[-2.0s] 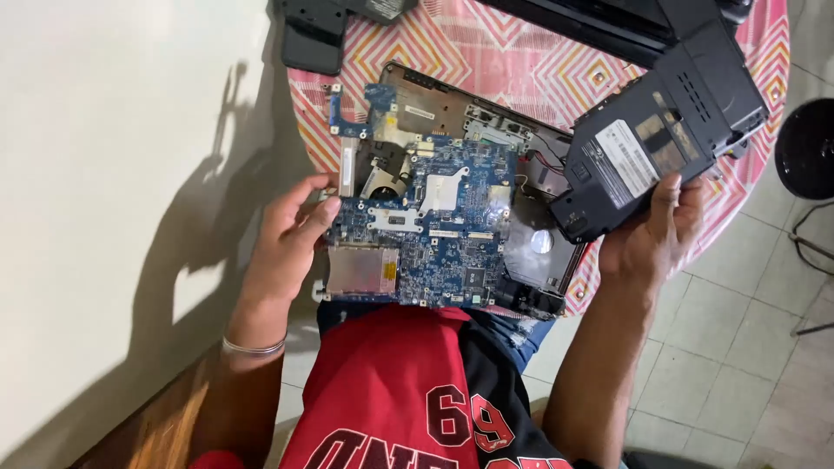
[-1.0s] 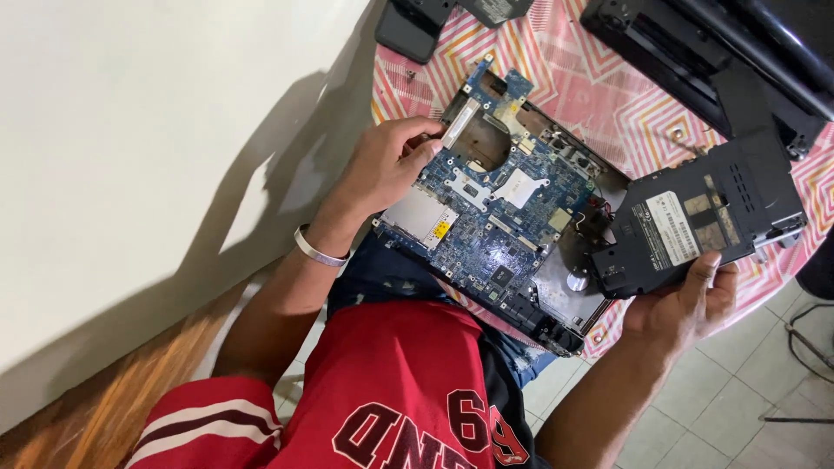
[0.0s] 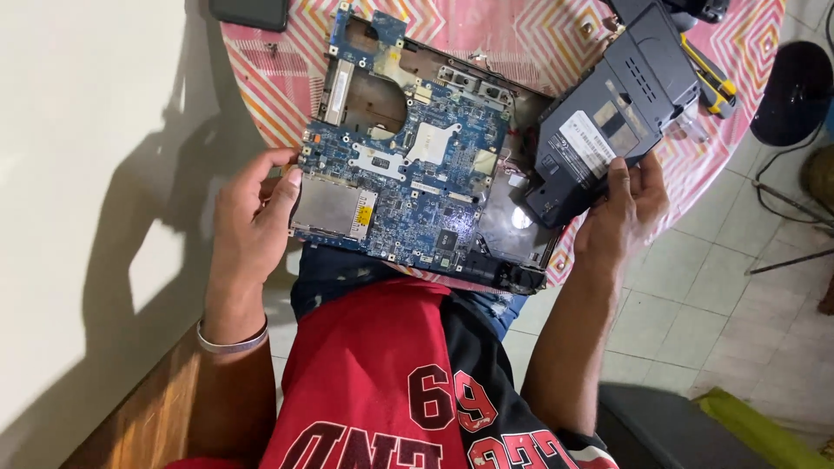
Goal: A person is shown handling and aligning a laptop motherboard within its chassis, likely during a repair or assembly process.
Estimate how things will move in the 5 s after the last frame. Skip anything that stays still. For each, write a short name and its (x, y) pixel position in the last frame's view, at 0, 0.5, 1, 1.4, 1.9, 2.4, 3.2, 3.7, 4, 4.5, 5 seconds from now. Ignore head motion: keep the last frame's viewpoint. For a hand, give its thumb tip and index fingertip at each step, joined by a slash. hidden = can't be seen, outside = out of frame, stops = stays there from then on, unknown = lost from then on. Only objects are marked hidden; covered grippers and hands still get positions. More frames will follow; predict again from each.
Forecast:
blue laptop motherboard: (401, 172) (401, 170) (404, 172) (404, 167) (407, 169) (403, 171) (408, 163) (406, 160) (410, 161) (410, 167) (404, 218)
black laptop bottom cover with white label: (610, 120) (634, 103) (640, 62) (626, 69) (617, 71) (574, 84) stops
left hand: (293, 178)/(299, 161) (294, 176)/(301, 164) (300, 179)/(301, 162) (296, 169)/(305, 164) (313, 154)/(308, 149) (304, 152)/(308, 149) (305, 138)/(308, 133) (299, 151)/(306, 127) (304, 151)/(311, 128) (293, 159)/(302, 137) (304, 243)/(305, 228)
right hand: (618, 158)/(636, 143) (642, 145)/(675, 113) (655, 96)/(683, 67) (647, 112)/(689, 71) (620, 143)/(647, 119) (488, 199)/(501, 175) (489, 198)/(504, 175) (488, 195)/(503, 172) (491, 194)/(509, 172) (493, 196)/(511, 178) (488, 207)/(505, 192)

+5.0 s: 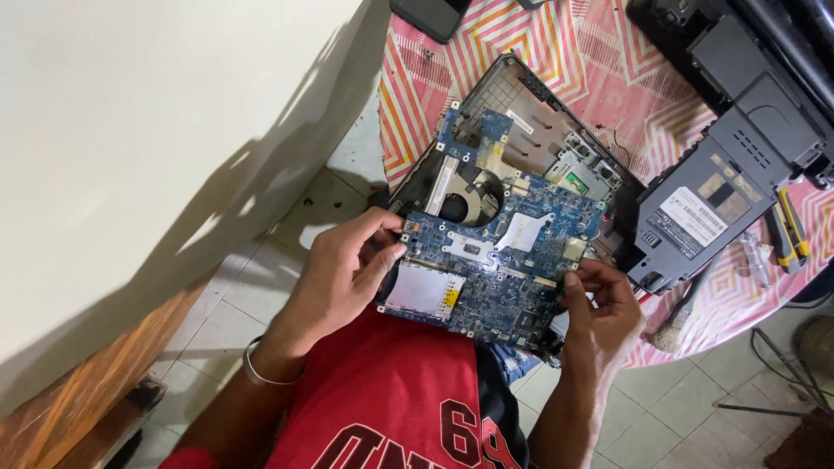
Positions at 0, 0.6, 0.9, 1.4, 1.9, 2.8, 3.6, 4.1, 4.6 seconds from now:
blue laptop motherboard: (493, 255) (467, 259) (465, 264) (465, 264) (463, 265) (477, 250) (481, 224) stops
black laptop bottom cover with white label: (717, 190) (717, 190) (717, 190) (717, 190) (717, 190) (717, 190) (717, 190) (701, 218) (826, 321)
left hand: (399, 247)/(404, 232) (380, 243)/(380, 220) (382, 247)/(382, 225) (382, 237)/(385, 217) (378, 239)/(381, 223) (393, 206)/(407, 191) (422, 275)/(408, 211) (419, 279)/(401, 203) (380, 230)/(380, 167)
right hand: (568, 274)/(588, 265) (543, 284)/(554, 275) (539, 289)/(553, 281) (536, 296)/(547, 291) (534, 293)/(545, 289) (548, 279)/(552, 281) (679, 264)/(689, 262) (734, 224)/(752, 207) (833, 328)/outside

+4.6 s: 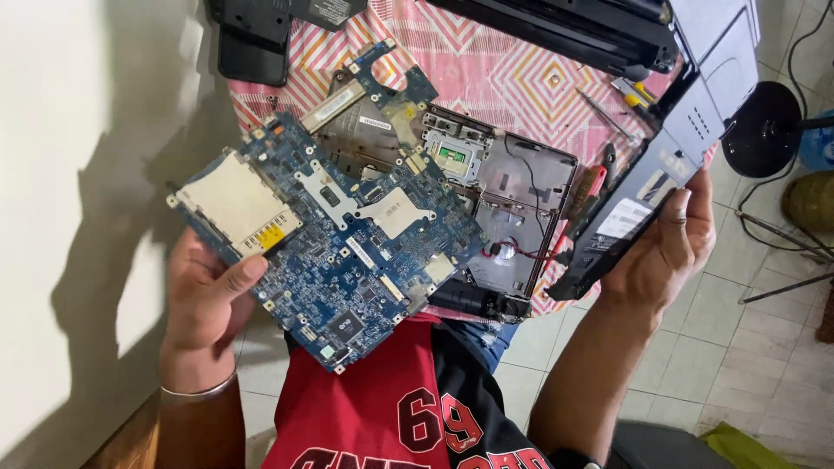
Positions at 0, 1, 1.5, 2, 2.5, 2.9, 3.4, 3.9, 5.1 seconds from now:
blue laptop motherboard: (354, 221) (338, 225) (331, 217) (336, 217) (353, 210) (352, 200) (349, 209) (352, 207) (378, 223)
black laptop bottom cover with white label: (652, 189) (518, 260) (528, 258) (612, 208) (605, 190) (602, 185) (597, 181) (592, 180) (588, 164)
left hand: (260, 265)/(244, 212) (276, 134)/(294, 131) (250, 132)/(286, 120) (216, 234)/(222, 178) (260, 246)/(245, 206) (263, 245)/(254, 201) (264, 249)/(252, 204) (279, 254)/(267, 208) (328, 291)/(305, 244)
right hand: (683, 192)/(697, 154) (542, 264)/(561, 221) (549, 267)/(573, 225) (636, 235)/(650, 208) (621, 214)/(634, 198) (615, 209)/(638, 198) (616, 206)/(634, 192) (611, 204)/(628, 186) (603, 186)/(618, 165)

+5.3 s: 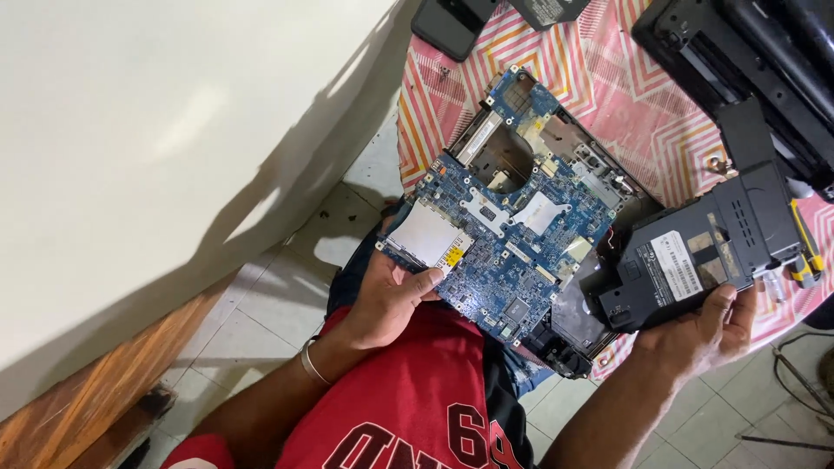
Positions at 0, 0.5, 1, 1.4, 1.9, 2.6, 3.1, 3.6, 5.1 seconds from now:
left hand: (438, 274)/(420, 218) (444, 267)/(446, 228) (434, 267)/(433, 226) (392, 228)/(410, 220) (394, 233)/(398, 206) (399, 248)/(391, 222) (413, 295)/(396, 287) (395, 248)/(385, 252) (426, 219)/(399, 216)
right hand: (729, 284)/(754, 275) (707, 287)/(749, 273) (684, 286)/(733, 275) (666, 288)/(710, 274) (567, 223)/(594, 194) (548, 171)/(560, 151) (570, 192)/(578, 165) (549, 177)/(562, 152) (561, 164)/(569, 139)

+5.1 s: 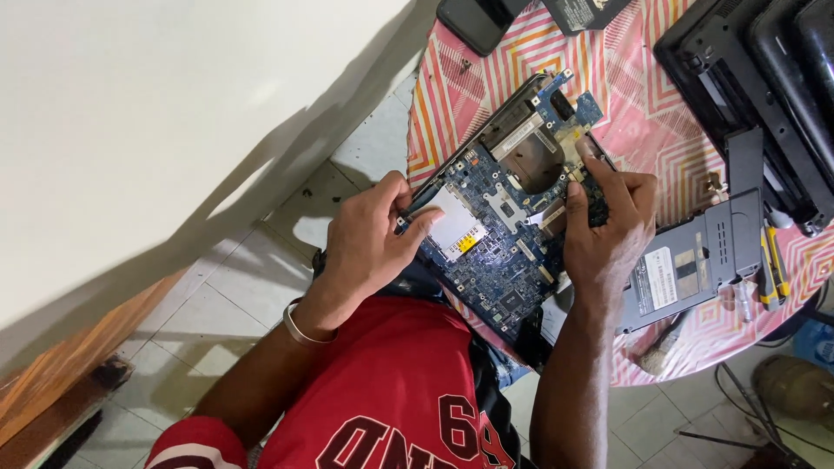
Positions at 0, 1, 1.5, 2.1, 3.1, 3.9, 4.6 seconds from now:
left hand: (438, 220)/(408, 213) (428, 221)/(422, 206) (423, 213)/(421, 207) (421, 211)/(414, 197) (429, 208)/(418, 193) (431, 210)/(417, 198) (429, 210)/(424, 183)
right hand: (578, 178)/(589, 153) (586, 176)/(595, 154) (589, 172)/(599, 154) (588, 171)/(603, 152) (586, 172)/(605, 155) (585, 176)/(600, 157) (592, 206)/(619, 175)

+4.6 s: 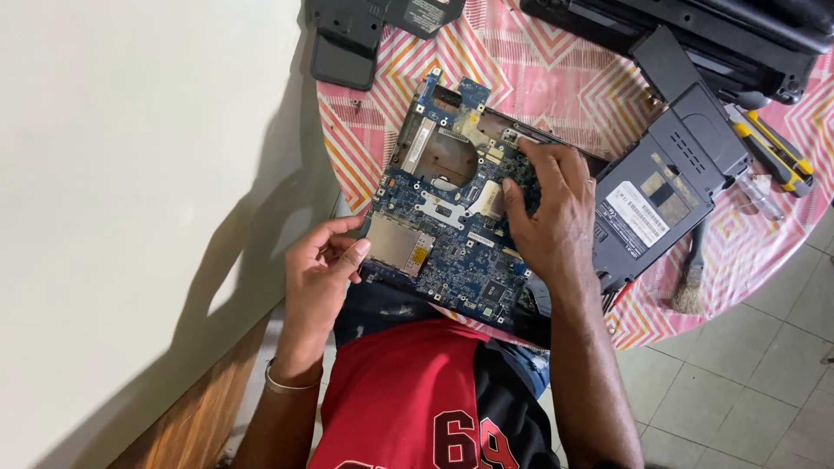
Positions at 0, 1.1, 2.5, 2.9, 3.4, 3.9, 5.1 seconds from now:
blue laptop motherboard: (464, 218) (466, 219) (475, 252) (467, 239) (437, 244) (440, 248) (456, 234)
left hand: (369, 243)/(359, 221) (380, 233)/(377, 228) (431, 348)/(422, 324) (334, 245)/(343, 238) (356, 257)/(372, 241) (372, 278)/(365, 252) (377, 240)/(373, 214)
right hand: (512, 179)/(522, 141) (568, 263)/(603, 236) (489, 322)/(490, 315) (433, 328)/(457, 303) (447, 298)/(411, 275) (450, 310)/(411, 284) (493, 282)/(516, 250)

